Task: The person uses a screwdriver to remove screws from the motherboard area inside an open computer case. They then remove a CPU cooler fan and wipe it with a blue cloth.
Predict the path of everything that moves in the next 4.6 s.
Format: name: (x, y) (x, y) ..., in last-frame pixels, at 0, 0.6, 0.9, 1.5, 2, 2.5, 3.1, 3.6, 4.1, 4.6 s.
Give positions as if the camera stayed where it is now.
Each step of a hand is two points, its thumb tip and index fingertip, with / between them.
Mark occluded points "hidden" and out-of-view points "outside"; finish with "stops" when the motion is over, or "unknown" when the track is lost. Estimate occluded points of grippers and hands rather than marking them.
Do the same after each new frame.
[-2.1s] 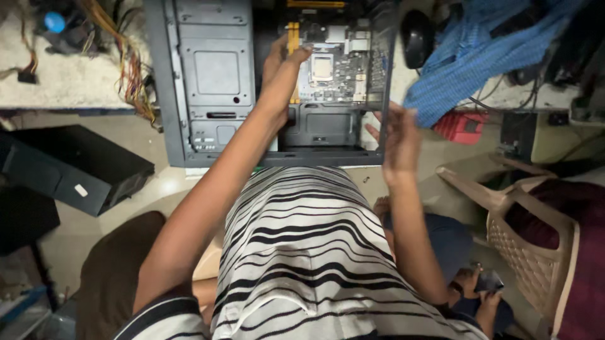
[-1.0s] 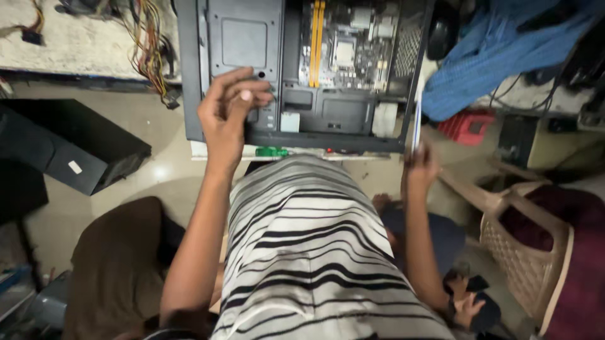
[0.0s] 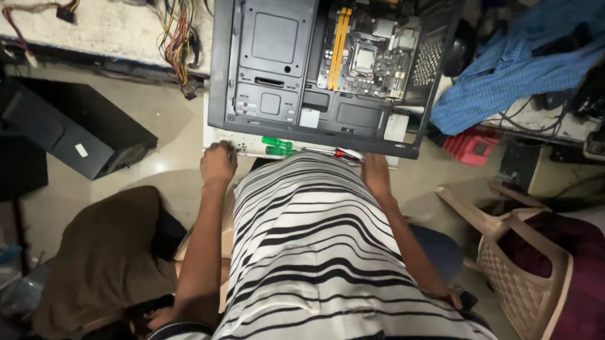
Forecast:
red and blue screwdriver: (344, 154) (344, 154) (344, 154) (344, 151) (344, 153) (354, 159) (362, 187) (378, 178) stops
small screw: hidden hidden hidden hidden hidden hidden (236, 149) (261, 147) (264, 148) (272, 143)
left hand: (233, 152)/(229, 149) (236, 146)/(228, 147) (234, 145)/(227, 145) (233, 146)/(225, 145) (232, 147)/(223, 146) (227, 137)/(226, 131) (232, 152)/(231, 145) (257, 149)/(257, 139) (262, 151)/(265, 144) (269, 147)/(269, 139)
right hand: (365, 161)/(364, 157) (346, 160)/(348, 147) (350, 157)/(350, 152) (346, 159)/(348, 149) (347, 160)/(350, 152) (351, 165)/(356, 153) (370, 206)/(379, 185) (400, 188)/(416, 172) (399, 191)/(414, 175) (406, 181)/(415, 168)

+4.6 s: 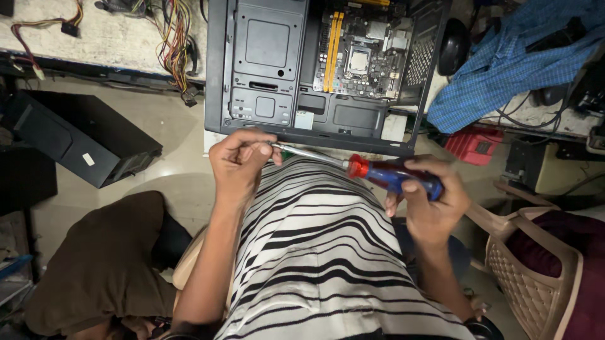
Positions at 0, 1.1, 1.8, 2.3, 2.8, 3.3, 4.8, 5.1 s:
red and blue screwdriver: (376, 172) (455, 135) (408, 83) (371, 73) (422, 66) (527, 118) (506, 128) (501, 129)
small screw: (272, 144) (372, 93) hidden hidden hidden (439, 60) (427, 73) (425, 77)
left hand: (269, 148)/(269, 140) (389, 150)/(383, 125) (358, 135)/(354, 122) (358, 134)/(349, 109) (359, 106)/(363, 107) (347, 93)/(372, 48) (358, 101)/(369, 48) (358, 101)/(371, 50)
right hand: (405, 179)/(413, 167) (468, 148)/(489, 136) (415, 94)/(436, 72) (377, 84)/(391, 57) (424, 78)/(451, 56) (531, 136)/(576, 131) (504, 141)/(545, 138) (501, 143)/(541, 138)

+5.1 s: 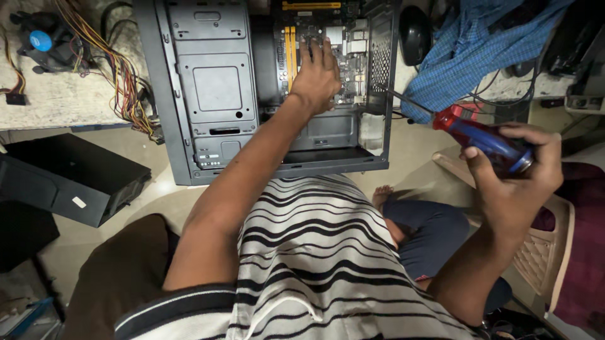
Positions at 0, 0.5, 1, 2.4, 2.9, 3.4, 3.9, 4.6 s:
red and blue screwdriver: (467, 132) (475, 130) (471, 127) (362, 106) (361, 105) (359, 105) (362, 107) (364, 107)
left hand: (329, 108)/(331, 54) (315, 38)/(275, 36) (317, 49)/(274, 56) (317, 43)/(269, 54) (319, 43)/(270, 53) (321, 44)/(271, 53) (322, 46)/(269, 53) (325, 48)/(268, 52)
right hand: (468, 147)/(506, 137) (480, 143)/(519, 134) (478, 140)/(513, 134) (365, 122)/(369, 95) (364, 121)/(367, 95) (356, 119)/(370, 97) (362, 123)/(374, 101) (366, 120)/(370, 98)

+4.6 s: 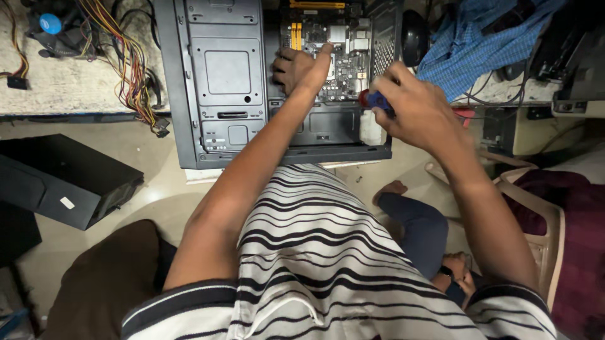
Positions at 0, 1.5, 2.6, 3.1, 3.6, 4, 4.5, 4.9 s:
right hand: (374, 112)/(379, 91) (370, 117)/(375, 97) (379, 106)/(378, 83) (385, 107)/(376, 87) (377, 106)/(373, 93) (376, 95)/(377, 82) (374, 98)/(381, 83) (384, 109)/(381, 89)

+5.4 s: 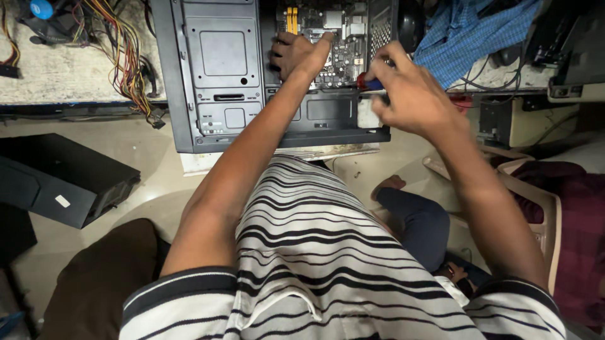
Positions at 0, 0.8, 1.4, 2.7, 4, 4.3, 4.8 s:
left hand: (332, 37)/(274, 34) (332, 36)/(275, 33) (332, 36)/(274, 32) (332, 37)/(272, 31) (333, 40)/(274, 32) (333, 39)/(275, 32) (331, 22)/(298, 21)
right hand: (374, 97)/(370, 78) (368, 85)/(378, 69) (373, 84)/(380, 71) (367, 84)/(373, 70) (369, 84)/(379, 66) (376, 91)/(371, 71) (367, 82)/(377, 64)

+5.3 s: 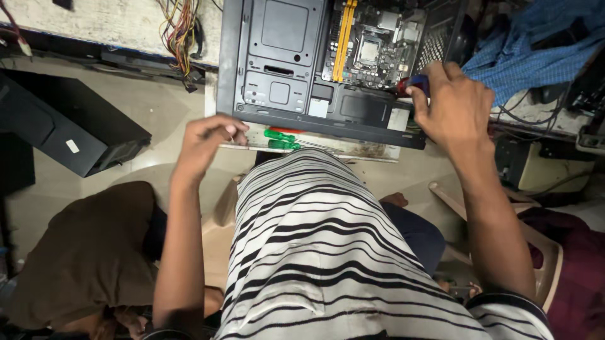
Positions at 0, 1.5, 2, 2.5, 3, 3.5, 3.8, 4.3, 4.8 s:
red and blue screwdriver: (411, 86) (441, 106) (401, 171) (401, 174) (396, 171) (399, 164) (406, 163) (426, 155) (483, 136)
small screw: hidden hidden (287, 147) (290, 148) (295, 151) (301, 150) (307, 148) (328, 134) (397, 84)
left hand: (238, 128)/(248, 128) (268, 155)/(267, 150) (281, 147)/(282, 137) (286, 149)/(287, 142) (293, 154)/(294, 147) (301, 155)/(301, 144) (308, 155)/(309, 143) (325, 131)/(330, 120) (350, 36)/(376, 7)
right hand: (415, 91)/(431, 77) (455, 115)/(474, 102) (432, 186)/(446, 171) (425, 190)/(445, 179) (415, 192)/(436, 171) (428, 169)/(431, 153) (435, 167)/(437, 151) (458, 161)/(457, 146) (509, 144)/(517, 141)

